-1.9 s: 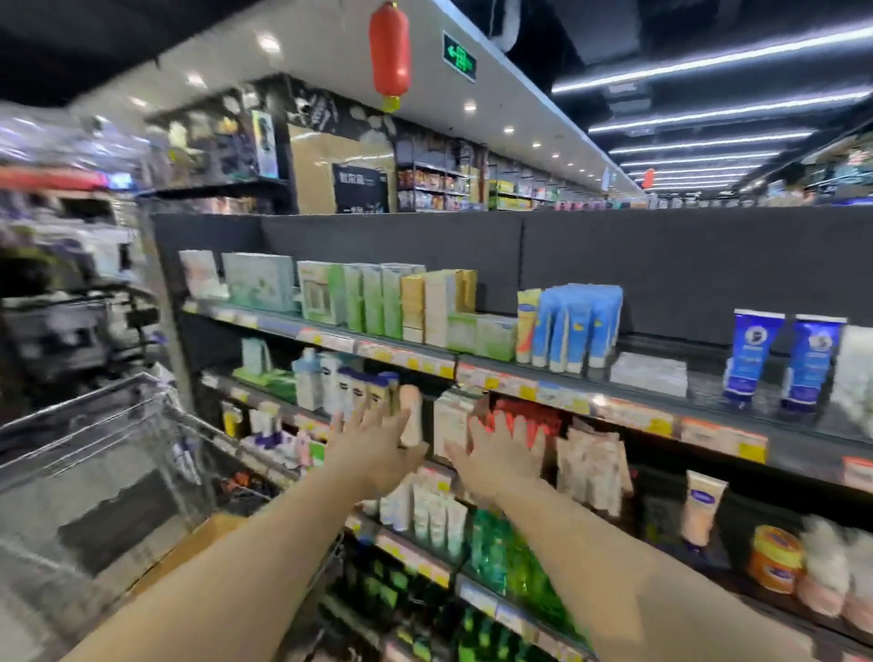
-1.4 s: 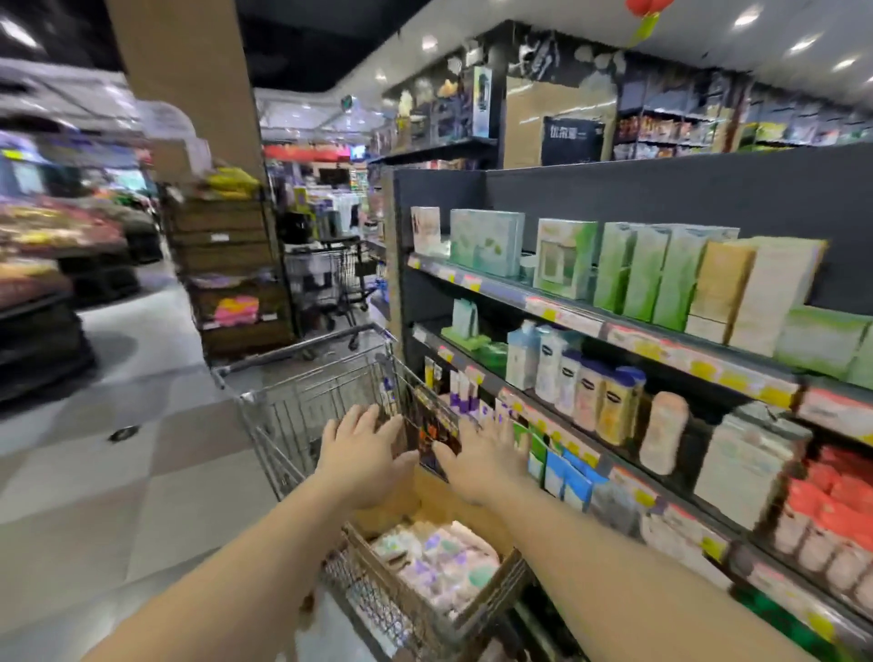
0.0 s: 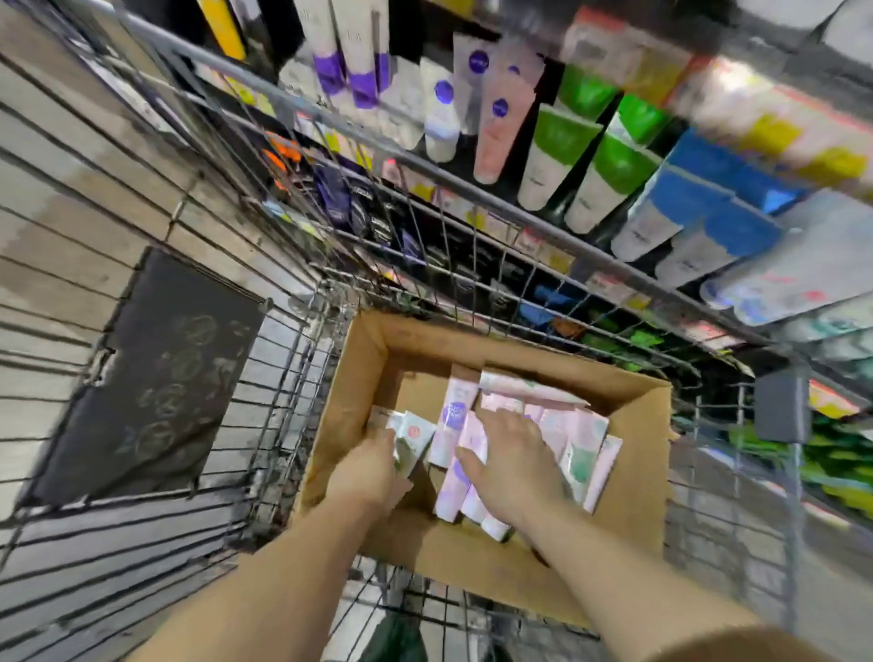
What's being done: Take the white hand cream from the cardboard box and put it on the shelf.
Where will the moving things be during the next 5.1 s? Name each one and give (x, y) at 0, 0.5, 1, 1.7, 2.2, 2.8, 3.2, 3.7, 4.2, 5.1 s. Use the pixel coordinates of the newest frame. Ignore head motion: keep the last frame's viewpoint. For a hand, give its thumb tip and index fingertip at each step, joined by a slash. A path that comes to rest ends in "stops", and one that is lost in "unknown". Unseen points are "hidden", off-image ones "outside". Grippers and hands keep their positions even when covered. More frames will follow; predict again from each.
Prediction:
white hand cream tube with green leaf: (412, 441) (412, 423) (476, 395) (513, 412) outside hidden hidden hidden hidden hidden
white hand cream tube with green leaf: (382, 422) (382, 422) (383, 427) (426, 417) outside hidden hidden hidden hidden hidden
left hand: (413, 475)/(395, 442) (433, 450)/(411, 435) (396, 456)/(374, 434) (429, 453)/(440, 439) outside unknown
right hand: (461, 440)/(477, 405) (443, 454)/(458, 415) (458, 442)/(472, 422) (487, 446)/(502, 420) outside unknown

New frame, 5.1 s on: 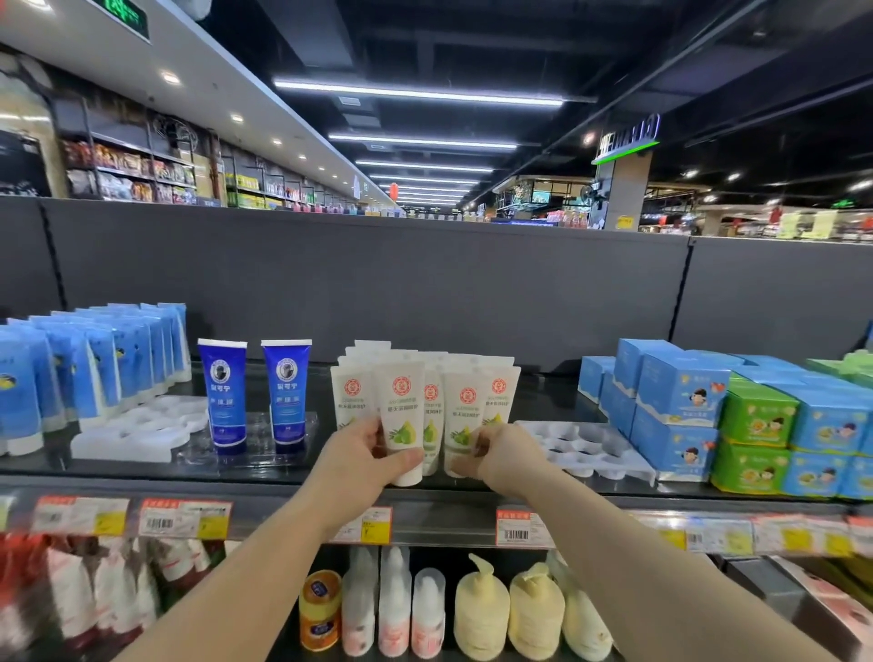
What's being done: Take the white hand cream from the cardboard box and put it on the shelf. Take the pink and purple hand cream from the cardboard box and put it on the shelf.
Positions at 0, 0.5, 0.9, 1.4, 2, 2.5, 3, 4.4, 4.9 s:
white hand cream tube with green leaf: (402, 420) (528, 393) (498, 419) (496, 423) (505, 421) stops
left hand: (418, 451)/(416, 417) (462, 430)/(463, 415) (444, 474)/(447, 448) (455, 475)/(447, 432) (398, 466)/(391, 432) (128, 551)/(144, 488) unknown
right hand: (451, 456)/(461, 443) (499, 438)/(502, 410) (483, 451)/(491, 430) (484, 452)/(498, 448) (491, 446)/(521, 435) (233, 513)/(289, 494) unknown

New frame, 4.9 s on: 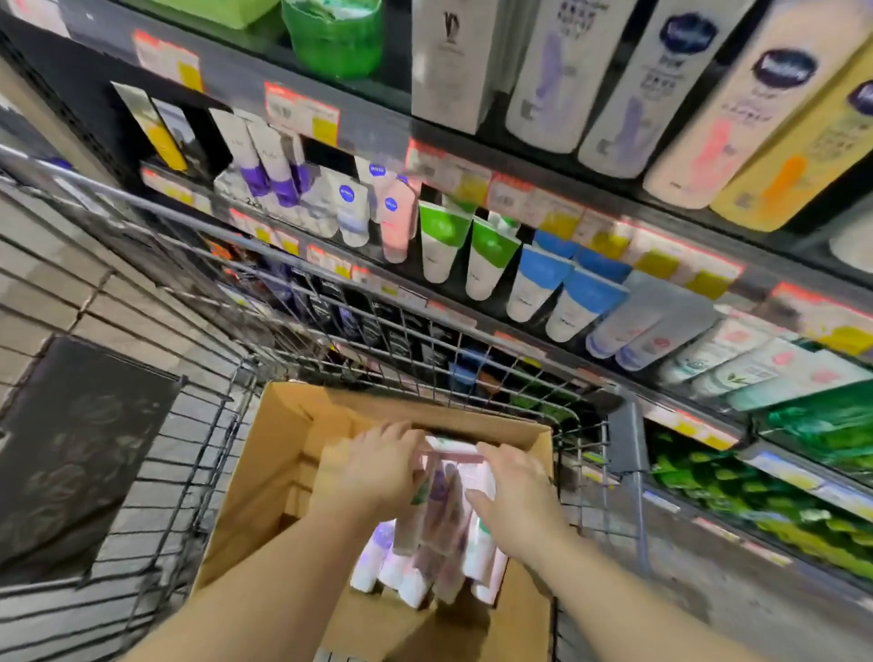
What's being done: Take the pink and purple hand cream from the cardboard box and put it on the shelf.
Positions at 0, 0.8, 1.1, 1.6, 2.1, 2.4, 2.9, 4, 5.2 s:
pink hand cream tube with green print: (453, 448) (458, 464) (471, 459) (496, 491) (614, 387) outside hidden hidden hidden
pink hand cream tube with green print: (417, 498) (424, 487) (426, 483) (415, 495) (528, 354) outside hidden hidden hidden
left hand: (422, 463)/(425, 427) (435, 478)/(428, 452) (455, 521)/(425, 465) (420, 543)/(404, 524) (532, 451)/(506, 402) outside/(859, 387) unknown
right hand: (467, 481)/(478, 436) (451, 483)/(451, 489) (446, 475)/(450, 474) (480, 497)/(483, 489) (557, 431)/(570, 398) outside unknown

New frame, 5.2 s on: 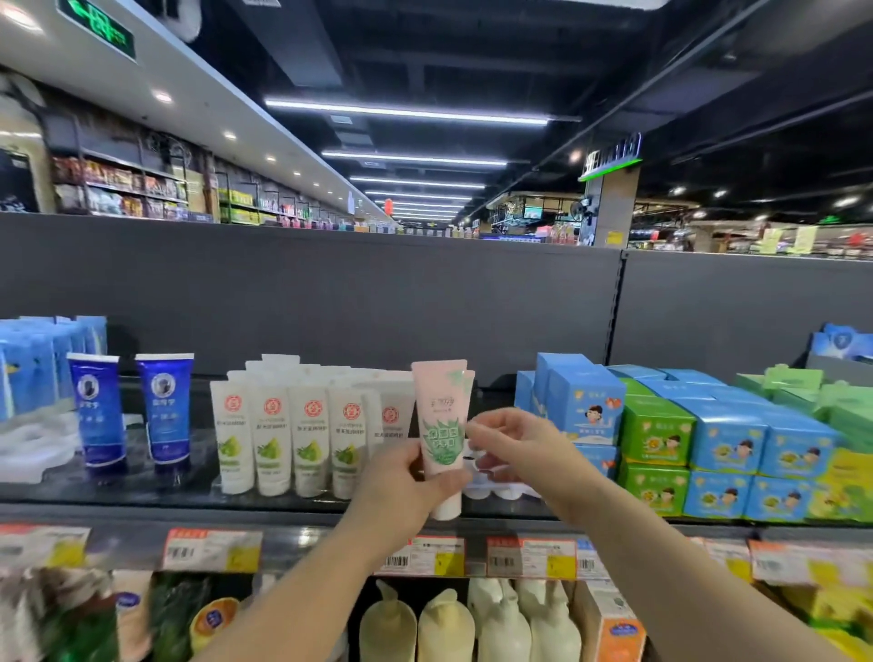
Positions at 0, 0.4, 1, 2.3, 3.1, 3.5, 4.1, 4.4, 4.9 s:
pink hand cream tube with green print: (442, 434) (512, 402) (481, 428) (471, 432) hidden hidden hidden hidden hidden
left hand: (470, 468)/(465, 439) (477, 493)/(468, 461) (465, 494)/(456, 435) (321, 531)/(324, 504) unknown
right hand: (464, 425)/(468, 425) (495, 419)/(500, 406) (468, 446)/(471, 425) (388, 492)/(398, 487) unknown

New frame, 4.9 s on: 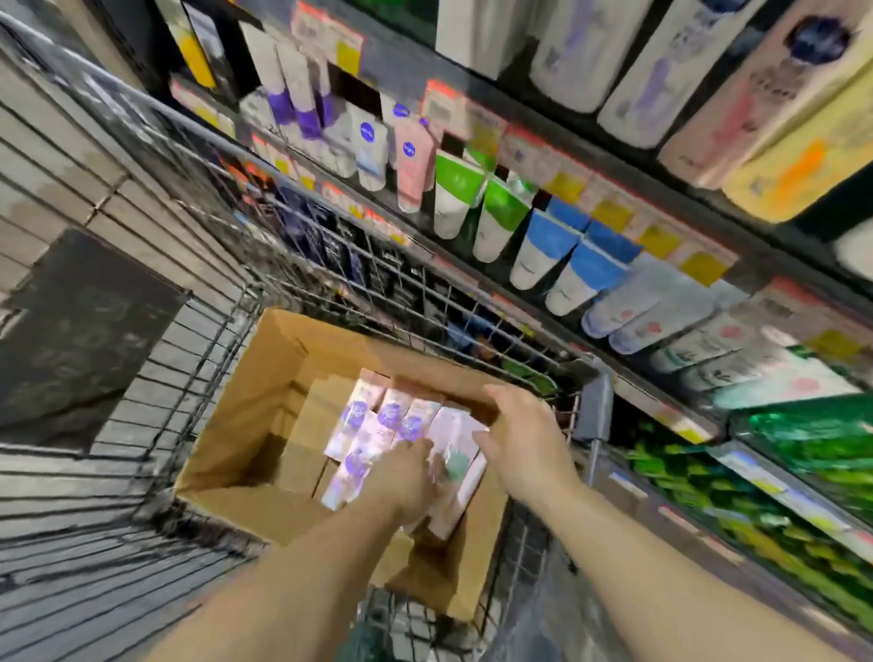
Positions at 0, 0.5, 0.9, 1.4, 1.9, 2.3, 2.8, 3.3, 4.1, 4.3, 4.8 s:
pink hand cream tube with green print: (457, 465) (462, 455) (464, 462) (448, 433) (480, 411) (484, 414) (540, 400) outside hidden hidden hidden
pink hand cream tube with purple circle: (443, 430) (443, 430) (443, 430) (441, 432) (440, 435) (420, 473) (430, 429) outside hidden hidden hidden
left hand: (438, 468)/(428, 451) (452, 476)/(438, 482) (462, 479)/(443, 488) (437, 471)/(450, 454) (434, 468)/(415, 453) (413, 510)/(409, 502) (428, 474)/(438, 457) outside unknown
right hand: (474, 428)/(487, 383) (472, 453)/(475, 412) (471, 459)/(469, 417) (430, 457)/(435, 442) (464, 434)/(475, 425) (467, 438)/(479, 427) (516, 428)/(532, 409) outside unknown

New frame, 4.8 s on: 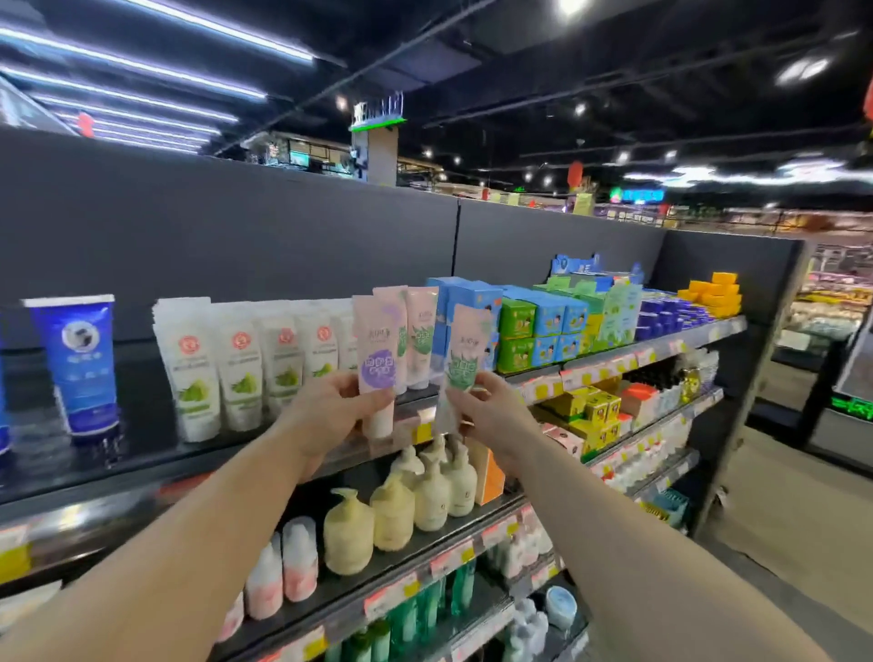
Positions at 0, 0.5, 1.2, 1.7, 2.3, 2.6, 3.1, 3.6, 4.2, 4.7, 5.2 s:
pink hand cream tube with green print: (462, 366) (469, 313) (446, 330) (466, 322) hidden hidden hidden hidden hidden hidden hidden
pink hand cream tube with purple circle: (378, 364) (403, 356) (399, 353) (348, 351) outside outside outside outside outside hidden hidden
left hand: (394, 389)/(391, 380) (418, 376)/(405, 369) (408, 374)/(405, 367) (361, 374)/(356, 364) outside outside outside outside unknown
right hand: (441, 386)/(447, 383) (454, 336)/(453, 332) (435, 351)/(436, 347) (342, 365)/(337, 358) outside outside outside outside outside unknown

